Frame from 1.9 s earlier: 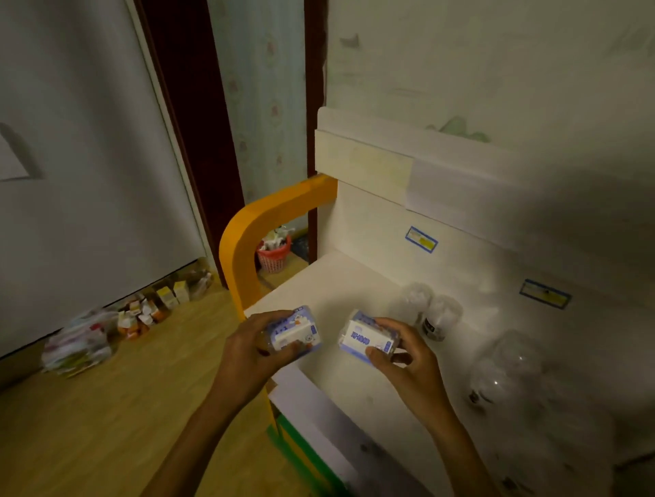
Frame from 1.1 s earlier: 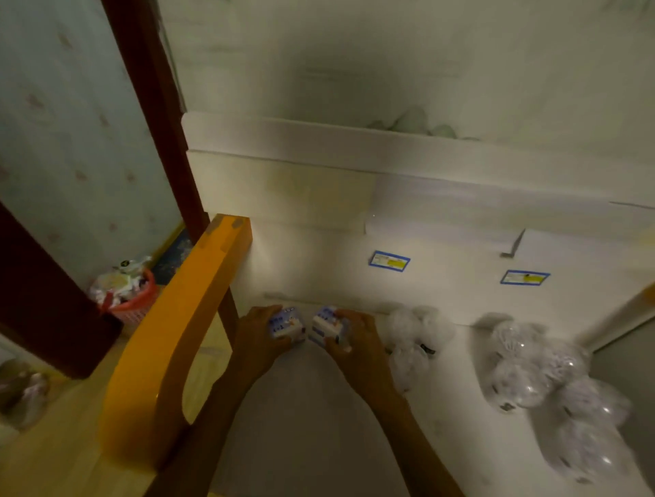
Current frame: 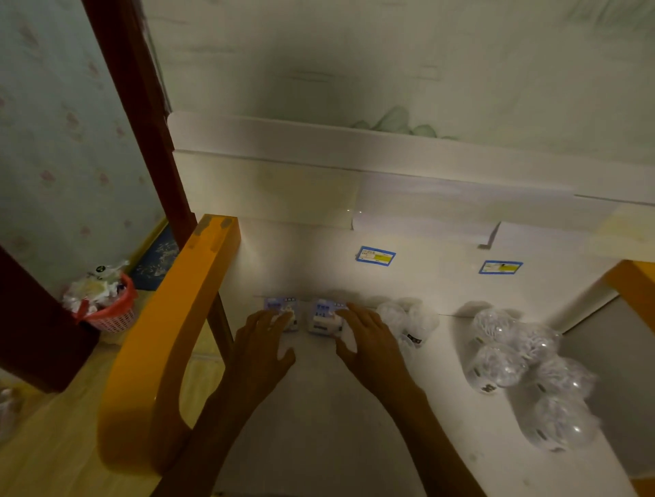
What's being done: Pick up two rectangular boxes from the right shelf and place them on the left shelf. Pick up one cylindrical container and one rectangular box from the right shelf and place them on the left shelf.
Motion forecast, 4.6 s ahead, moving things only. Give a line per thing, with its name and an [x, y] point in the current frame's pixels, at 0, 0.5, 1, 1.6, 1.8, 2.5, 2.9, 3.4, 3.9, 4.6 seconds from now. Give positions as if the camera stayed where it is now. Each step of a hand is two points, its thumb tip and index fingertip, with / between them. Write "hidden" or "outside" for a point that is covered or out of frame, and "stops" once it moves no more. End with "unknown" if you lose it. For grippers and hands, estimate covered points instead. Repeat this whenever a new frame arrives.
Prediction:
left hand: [292, 357]/[287, 316] [405, 398]/[398, 355] outside outside outside outside outside outside outside outside
right hand: [336, 344]/[338, 310] [465, 402]/[474, 369] outside outside outside outside outside outside outside outside

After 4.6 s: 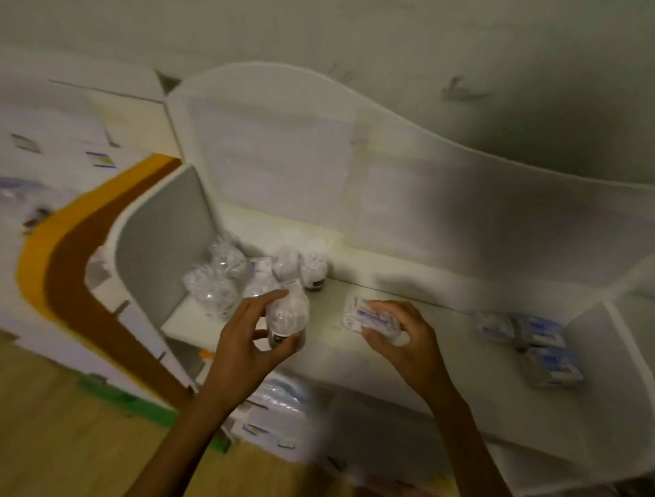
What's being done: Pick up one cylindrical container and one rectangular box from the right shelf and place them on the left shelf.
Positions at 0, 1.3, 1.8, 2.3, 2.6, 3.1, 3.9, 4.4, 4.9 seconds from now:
small clear cylindrical container: [288, 317] outside outside [13, 209] [38, 221] stops
flat clear box with white label: [372, 319] outside outside [12, 211] [34, 213] [7, 200] outside outside outside
left hand: [302, 338]/[286, 293] outside outside outside/[6, 184] [17, 228]/[32, 206] outside outside outside outside
right hand: [366, 332]/[372, 307] outside outside outside/[14, 200] [5, 214]/[31, 203] outside/[1, 189] outside outside outside

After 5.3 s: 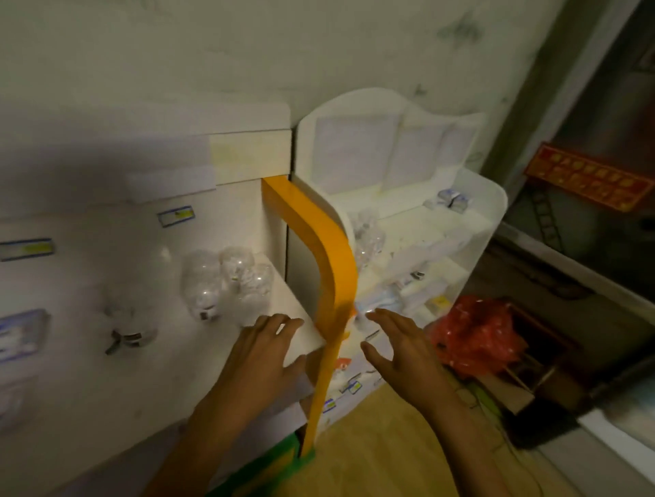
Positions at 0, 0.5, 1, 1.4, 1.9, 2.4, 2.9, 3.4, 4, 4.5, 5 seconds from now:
large clear round-topped container: hidden [374, 242] [374, 242] [374, 242] [374, 242] [382, 242] [395, 227] [403, 266] [338, 459] outside outside
flat clear box with white label: hidden hidden hidden [385, 228] [385, 228] [392, 230] [414, 208] [415, 227] [355, 365] [129, 418] outside
left hand: [305, 355]/[301, 330] [431, 308]/[425, 289] [418, 235]/[409, 220] [394, 238]/[378, 220] [391, 248]/[376, 227] [401, 241]/[386, 222] [418, 225]/[397, 206] [435, 255]/[404, 238] [380, 432]/[338, 438] outside outside
right hand: [362, 342]/[366, 314] [471, 311]/[473, 289] [445, 246]/[442, 232] [407, 230]/[401, 217] [388, 244]/[378, 238] [395, 243]/[387, 234] [415, 218]/[409, 208] [417, 238]/[409, 223] [365, 367]/[345, 360] [152, 420]/[122, 408] outside

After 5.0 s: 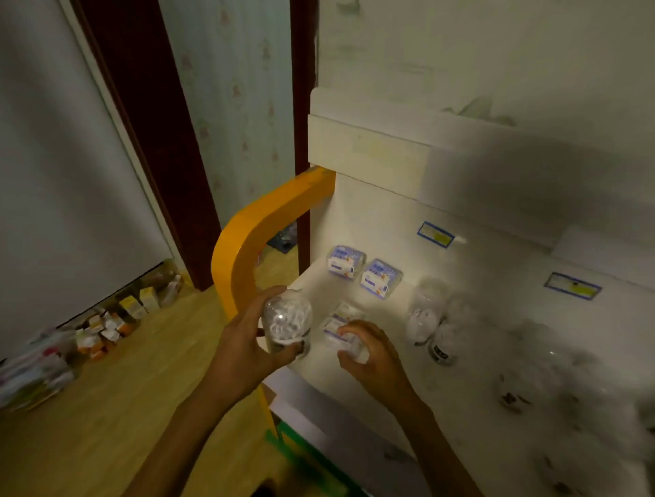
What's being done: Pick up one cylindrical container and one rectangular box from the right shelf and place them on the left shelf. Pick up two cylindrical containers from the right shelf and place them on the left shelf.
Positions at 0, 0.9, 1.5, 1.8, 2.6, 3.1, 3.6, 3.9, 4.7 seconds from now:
large clear round-topped container: [288, 322] [324, 298] [445, 358] [486, 393] [512, 415] [508, 411] stops
flat clear box with white label: [343, 334] [327, 327] [318, 323] stops
left hand: [306, 346]/[286, 287] [317, 312]/[326, 262] [451, 388]/[462, 328] [505, 432]/[512, 371] [526, 447]/[544, 401] outside outside outside outside
right hand: [340, 351]/[343, 329] [365, 352]/[383, 330] [510, 426]/[532, 404] [575, 460]/[589, 434] outside/[632, 491] outside outside outside outside

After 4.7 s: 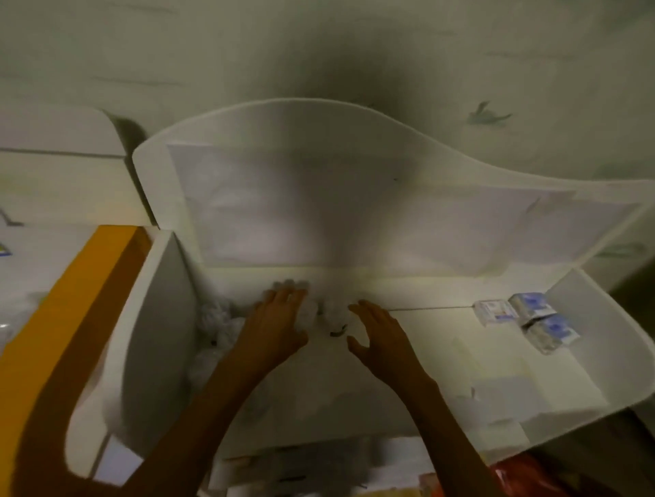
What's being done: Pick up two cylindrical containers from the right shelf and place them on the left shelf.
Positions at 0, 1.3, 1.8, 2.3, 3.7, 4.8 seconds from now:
small clear cylindrical container: [305, 310] [311, 356] outside outside outside hidden
small clear cylindrical container: [336, 317] [387, 339] [236, 488] outside outside outside
left hand: [306, 331]/[305, 284] [366, 382]/[327, 332] outside unknown
right hand: [346, 341]/[351, 306] [387, 351]/[393, 314] outside/[222, 452] outside outside outside

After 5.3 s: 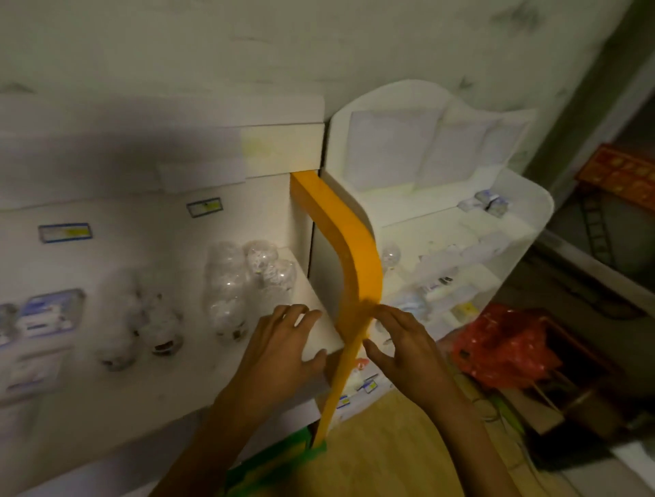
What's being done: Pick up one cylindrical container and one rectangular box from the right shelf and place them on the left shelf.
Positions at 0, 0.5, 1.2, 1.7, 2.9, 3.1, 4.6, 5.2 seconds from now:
large clear round-topped container: hidden [428, 255] [409, 249] [399, 246] [422, 232] [432, 231] outside outside
flat clear box with white label: [375, 231] [375, 231] [375, 231] [375, 231] [415, 225] [426, 219] [251, 373] [90, 400]
left hand: [326, 350]/[319, 318] [469, 327]/[459, 298] [420, 244]/[406, 222] [410, 260]/[391, 237] [439, 235]/[408, 219] [446, 234]/[421, 215] [238, 483]/[151, 482] outside
right hand: [364, 341]/[368, 312] [494, 333]/[493, 308] [441, 251]/[435, 236] [395, 247]/[383, 232] [423, 229]/[415, 220] [433, 223]/[427, 213] [266, 376]/[247, 363] [100, 409]/[81, 396]

